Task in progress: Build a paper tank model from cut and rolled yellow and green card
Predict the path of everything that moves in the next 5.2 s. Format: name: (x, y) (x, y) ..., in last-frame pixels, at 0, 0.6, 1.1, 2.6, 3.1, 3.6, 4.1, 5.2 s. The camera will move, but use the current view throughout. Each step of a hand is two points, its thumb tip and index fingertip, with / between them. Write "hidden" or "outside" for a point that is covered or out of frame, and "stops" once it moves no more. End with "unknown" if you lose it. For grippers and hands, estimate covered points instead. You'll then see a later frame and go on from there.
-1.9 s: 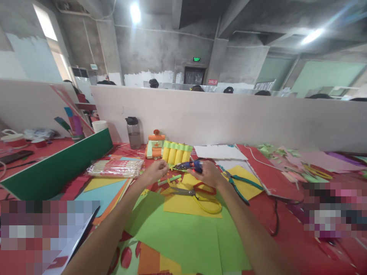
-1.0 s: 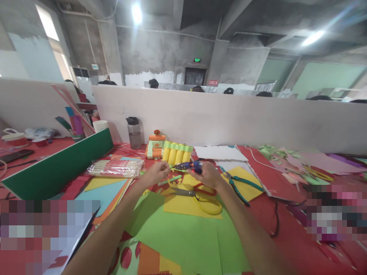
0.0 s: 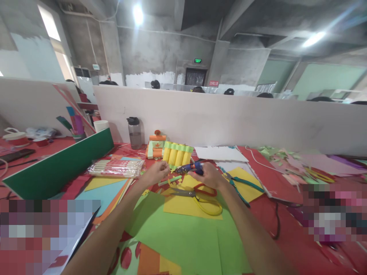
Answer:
blue hot glue gun: (192, 167) (191, 168) (196, 164) (216, 168) (217, 172) stops
yellow and green paper tank model: (177, 155) (177, 155) (177, 155) (177, 155) (177, 155) (177, 156) (175, 156) (167, 157)
small orange-yellow paper cutout: (170, 169) (171, 169) (170, 169) (171, 172) (170, 170) (169, 167) (168, 167) (167, 162)
left hand: (170, 170)/(168, 172) (169, 170)/(168, 172) (169, 169)/(168, 171) (171, 171)/(169, 173) (171, 171)/(168, 173) (170, 169)/(168, 172) (170, 168)/(167, 171) (167, 161)/(167, 165)
right hand: (190, 173)/(200, 177) (189, 173)/(199, 178) (194, 168)/(199, 173) (212, 176)/(218, 177) (206, 163)/(210, 163) (185, 160)/(192, 149) (184, 160)/(189, 151) (174, 162)/(179, 156)

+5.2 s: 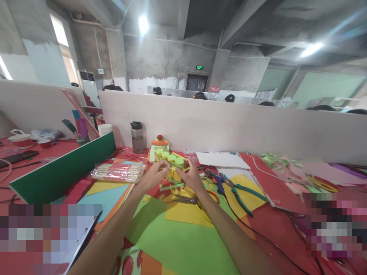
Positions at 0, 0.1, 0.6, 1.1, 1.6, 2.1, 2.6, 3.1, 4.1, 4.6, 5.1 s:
left hand: (169, 167)/(169, 171) (170, 168)/(170, 171) (173, 169)/(172, 173) (170, 165)/(169, 169) (168, 165)/(167, 170) (160, 166)/(160, 167) (165, 169)/(164, 170) (167, 170)/(166, 171) (165, 170)/(168, 164) (164, 171)/(167, 167) (164, 171)/(166, 167)
right hand: (177, 168)/(181, 162) (177, 168)/(182, 162) (176, 166)/(180, 162) (174, 170)/(179, 163) (175, 171)/(179, 164) (175, 173)/(176, 165) stops

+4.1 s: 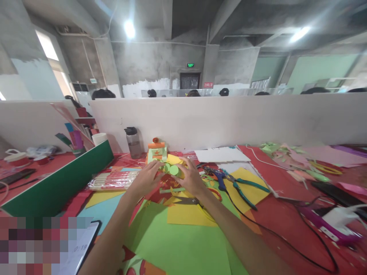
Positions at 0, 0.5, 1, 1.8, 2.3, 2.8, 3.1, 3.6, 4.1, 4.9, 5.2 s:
left hand: (163, 172)/(166, 167) (162, 174)/(164, 169) (162, 174)/(164, 170) (162, 173)/(162, 173) (162, 172)/(163, 172) (162, 171)/(163, 173) (161, 171)/(162, 173) (166, 170)/(163, 174) (164, 167)/(162, 171) (160, 166)/(160, 165) (166, 174)/(171, 164)

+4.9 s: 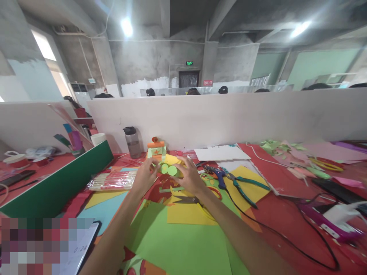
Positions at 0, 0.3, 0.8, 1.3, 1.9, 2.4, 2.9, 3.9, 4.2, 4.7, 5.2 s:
left hand: (160, 165)/(160, 165) (166, 173)/(170, 164) (167, 176)/(172, 164) (166, 174)/(169, 161) (158, 164)/(157, 166) (155, 164)/(157, 166) (157, 164)/(158, 166) (156, 165)/(158, 168) (154, 166)/(157, 168) (157, 168)/(155, 174) (148, 204)/(149, 199)
right hand: (172, 175)/(172, 166) (173, 172)/(175, 163) (174, 170)/(177, 161) stops

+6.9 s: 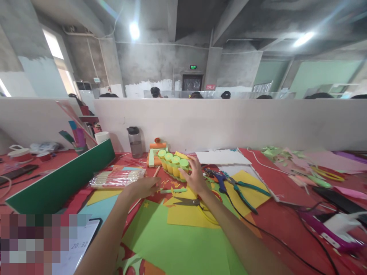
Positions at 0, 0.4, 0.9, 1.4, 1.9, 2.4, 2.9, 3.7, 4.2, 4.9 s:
small orange-yellow paper cutout: (160, 187) (160, 185) (164, 181) (166, 177) (176, 177) (176, 176) (176, 177) (173, 176) (173, 178) (172, 179)
left hand: (156, 189)/(157, 191) (158, 187)/(160, 190) (163, 184)/(162, 186) (165, 177)/(165, 179) (178, 179)/(173, 182) (175, 176)/(174, 180) (176, 179)/(173, 183) (171, 178)/(169, 182) stops
right hand: (181, 168)/(183, 159) (183, 167)/(186, 155) (185, 167)/(190, 153) (188, 167)/(191, 154) (177, 177)/(177, 182) (179, 177)/(182, 183) (178, 178)/(181, 184) (184, 175)/(186, 180) (212, 177)/(220, 181) (218, 181)/(225, 188)

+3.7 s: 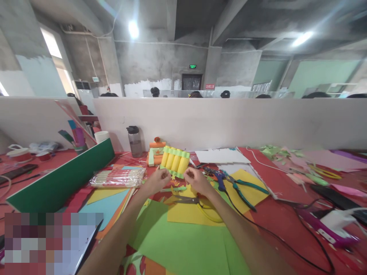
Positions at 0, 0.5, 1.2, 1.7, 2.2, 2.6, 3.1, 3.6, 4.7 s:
blue hot glue gun: (220, 175) (219, 174) (218, 173) (215, 155) (220, 154) (225, 151) (223, 148) (198, 169) (193, 173)
right hand: (184, 174)/(186, 179) (211, 175)/(219, 180) (217, 180)/(225, 186) (214, 164)/(218, 168) (217, 162)/(220, 167) (218, 159)/(221, 159) (219, 160)/(217, 157) (195, 173)/(199, 176) (190, 178)/(200, 182)

